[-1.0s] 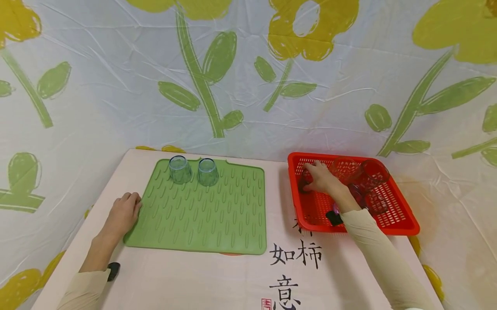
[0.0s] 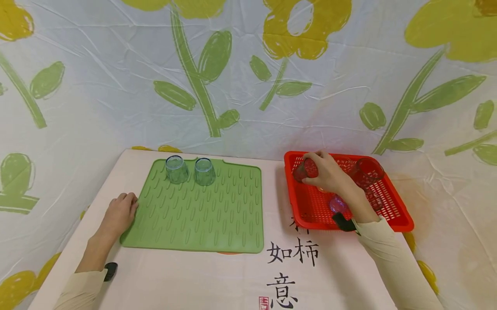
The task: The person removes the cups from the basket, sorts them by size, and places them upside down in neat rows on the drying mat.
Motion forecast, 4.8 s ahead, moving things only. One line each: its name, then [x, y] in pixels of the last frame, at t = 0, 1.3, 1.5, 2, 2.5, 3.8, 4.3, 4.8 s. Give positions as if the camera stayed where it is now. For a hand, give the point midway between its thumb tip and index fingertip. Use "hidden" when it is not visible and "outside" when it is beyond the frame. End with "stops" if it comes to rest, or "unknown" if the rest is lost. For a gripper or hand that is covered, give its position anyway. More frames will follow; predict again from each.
small smoky gray glass cup: [306, 170] [280, 180] [275, 181] [258, 187] [243, 193] [236, 195] [237, 192] [237, 180]
left hand: [135, 205] [182, 200] [190, 199] [212, 195] [227, 191] [242, 193] [232, 188] [206, 192]
right hand: [306, 171] [282, 180] [277, 182] [261, 187] [247, 193] [236, 197] [235, 193] [236, 179]

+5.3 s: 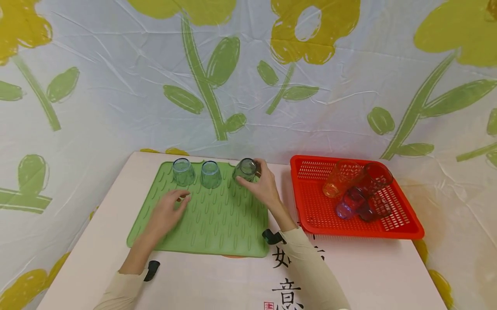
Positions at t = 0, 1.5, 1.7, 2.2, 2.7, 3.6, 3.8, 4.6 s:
left hand: [189, 198] [147, 205] [146, 207] stops
right hand: [245, 170] [239, 170] [238, 170] [237, 171] [242, 175] [259, 179] [269, 178] [308, 180]

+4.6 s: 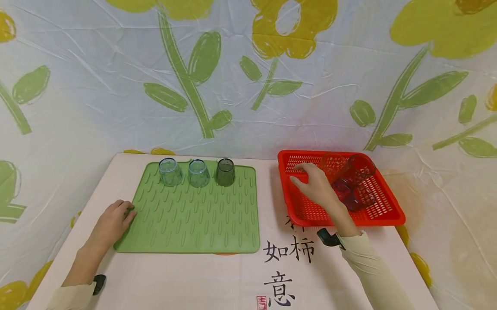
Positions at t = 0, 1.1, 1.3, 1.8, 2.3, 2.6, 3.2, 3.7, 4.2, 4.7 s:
clear blue glass cup: [341, 191] [341, 191] [341, 191] [334, 195] [333, 197] [333, 199] [334, 197] [328, 191] [320, 182] [308, 176]
right hand: [295, 175] [334, 190] [335, 190] [336, 193] [335, 196] [333, 198] [333, 196] [329, 190] [321, 181] [310, 173]

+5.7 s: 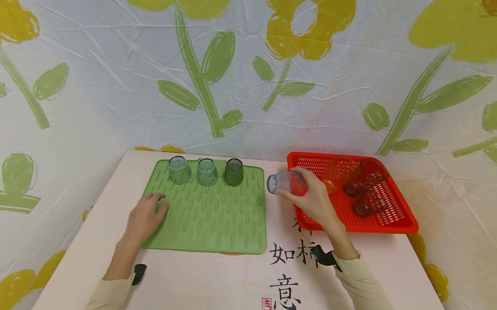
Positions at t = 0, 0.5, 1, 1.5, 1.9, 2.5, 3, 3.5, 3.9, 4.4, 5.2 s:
clear blue glass cup: [286, 183] [271, 188] [256, 191] [242, 194] [236, 196] [235, 196] [232, 197] [231, 197] [229, 197] [229, 196] [218, 190]
left hand: [165, 202] [186, 196] [203, 193] [217, 189] [223, 190] [224, 188] [229, 188] [236, 193] [236, 193] [218, 186] [169, 195]
right hand: [287, 181] [271, 186] [256, 189] [243, 192] [236, 194] [237, 195] [232, 199] [231, 200] [229, 198] [227, 195] [215, 187]

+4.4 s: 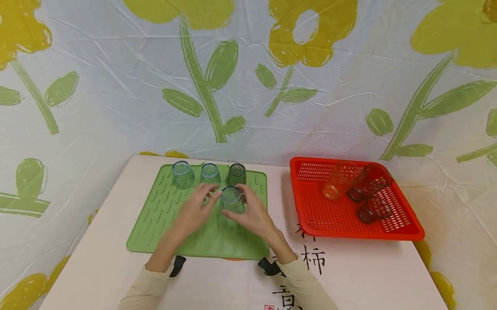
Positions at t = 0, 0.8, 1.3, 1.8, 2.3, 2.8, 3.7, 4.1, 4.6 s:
clear blue glass cup: [231, 201] [221, 194] [207, 193] [191, 192] [181, 192] [176, 193] stops
left hand: [221, 191] [173, 199] [151, 203] [146, 206] stops
right hand: [229, 199] [218, 192] [203, 191] [188, 190] [177, 189] [172, 191] stops

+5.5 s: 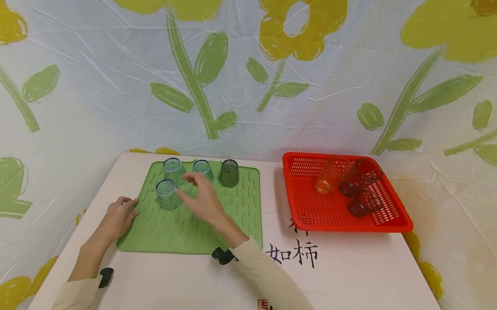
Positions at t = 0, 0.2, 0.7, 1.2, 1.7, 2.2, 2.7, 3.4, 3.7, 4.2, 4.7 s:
small smoky gray glass cup: [366, 203] [366, 203] [366, 203] [366, 203] [366, 203] [366, 203] [366, 203] [364, 204] [364, 203] [361, 201] [352, 195]
right hand: [178, 185] [187, 186] [212, 185] [242, 182] [277, 179] [324, 177] [359, 185] [367, 195] [367, 199] [362, 198] [354, 190]

